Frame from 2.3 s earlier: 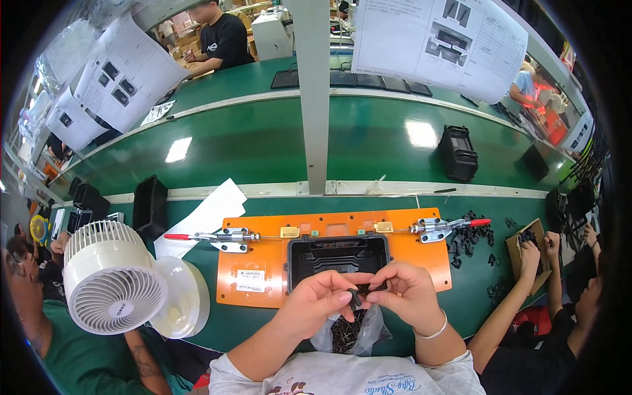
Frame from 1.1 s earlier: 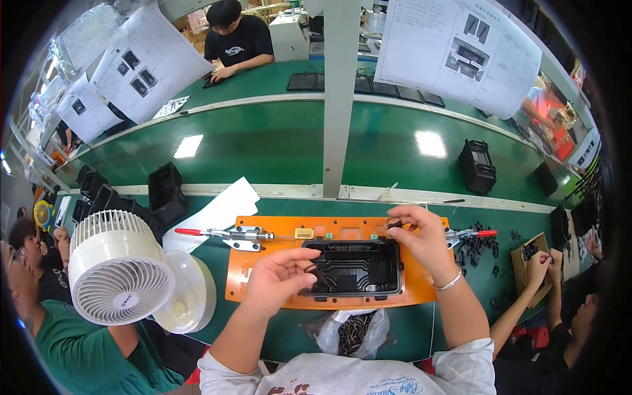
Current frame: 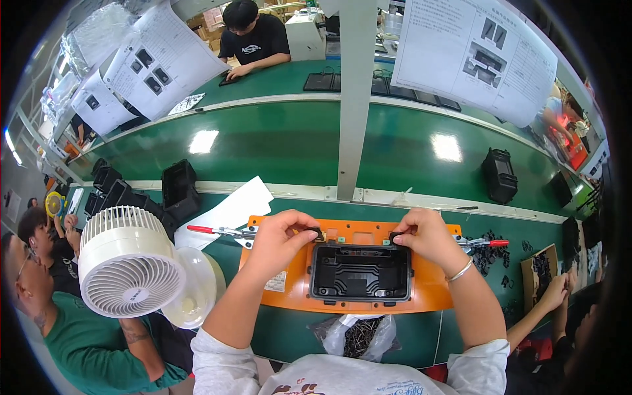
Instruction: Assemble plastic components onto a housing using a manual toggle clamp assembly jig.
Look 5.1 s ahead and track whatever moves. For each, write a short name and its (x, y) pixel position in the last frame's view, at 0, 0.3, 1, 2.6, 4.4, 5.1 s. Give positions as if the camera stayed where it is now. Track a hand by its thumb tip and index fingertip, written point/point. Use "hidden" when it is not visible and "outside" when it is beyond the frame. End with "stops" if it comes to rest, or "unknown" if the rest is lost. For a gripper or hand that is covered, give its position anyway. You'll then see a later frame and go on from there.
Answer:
small black plastic latch: (316, 234) (330, 233) stops
red-handled toggle clamp: (476, 244) (476, 244) (476, 244) (476, 244) (465, 243) (461, 243)
left hand: (313, 234)/(314, 226) (328, 230)/(331, 224) (331, 232)/(331, 222) (366, 313)/(366, 307) (388, 253)/(380, 226) (388, 253)/(381, 227)
right hand: (396, 240)/(398, 232) (395, 243)/(403, 216) (371, 319)/(376, 310) (375, 313)/(382, 307) (533, 198)/(527, 224) (519, 188)/(517, 216)

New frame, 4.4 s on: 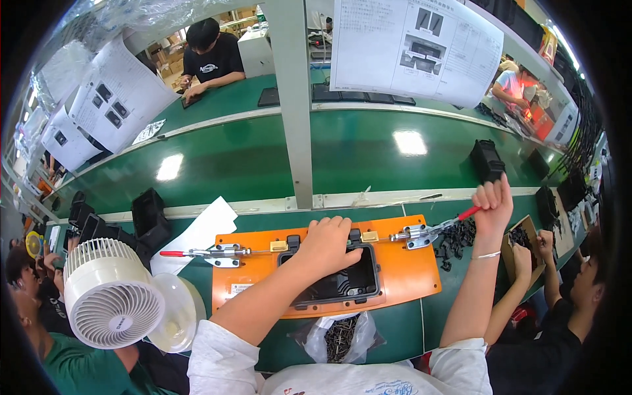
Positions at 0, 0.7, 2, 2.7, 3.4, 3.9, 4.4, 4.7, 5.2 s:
red-handled toggle clamp: (209, 254) (209, 254) (215, 251) (212, 255) (209, 253) (230, 246) (235, 242) (236, 241) (250, 251)
left hand: (355, 253)/(344, 228) (356, 252)/(344, 229) (175, 252)/(179, 248) (261, 220)/(252, 243) (146, 214)/(161, 234) (222, 213)/(225, 232) (237, 217)/(235, 236) (240, 216)/(238, 235) (246, 216)/(241, 236)
right hand: (497, 175)/(495, 202) (478, 168)/(480, 195) (297, 259)/(294, 224) stops

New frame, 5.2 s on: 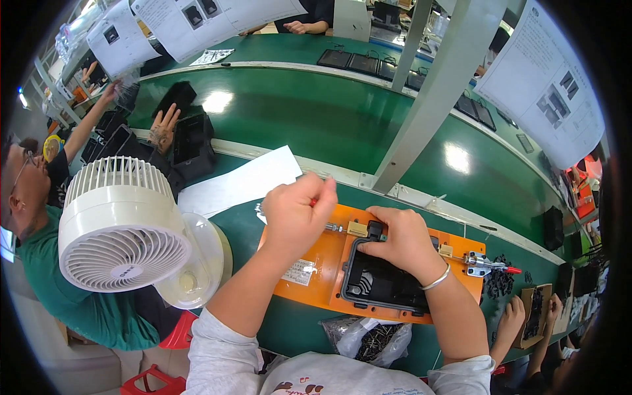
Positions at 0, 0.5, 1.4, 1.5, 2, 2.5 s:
black plastic housing: (383, 280) (383, 280) (420, 287) (419, 286) (429, 285) (478, 183)
small black plastic latch: (374, 229) (374, 229) (416, 242) (424, 249) (426, 253) hidden
red-handled toggle clamp: (324, 225) (281, 218) (266, 219) stops
left hand: (332, 182)/(317, 203) (231, 148)/(237, 168) (387, 304)/(358, 312) (387, 309)/(361, 317) (388, 305)/(363, 311) (278, 131)/(248, 119)
right hand: (364, 248)/(372, 211) (363, 248)/(370, 215) (459, 273)/(468, 278) (460, 272)/(465, 275) (470, 277)/(474, 270) (501, 191)/(501, 200)

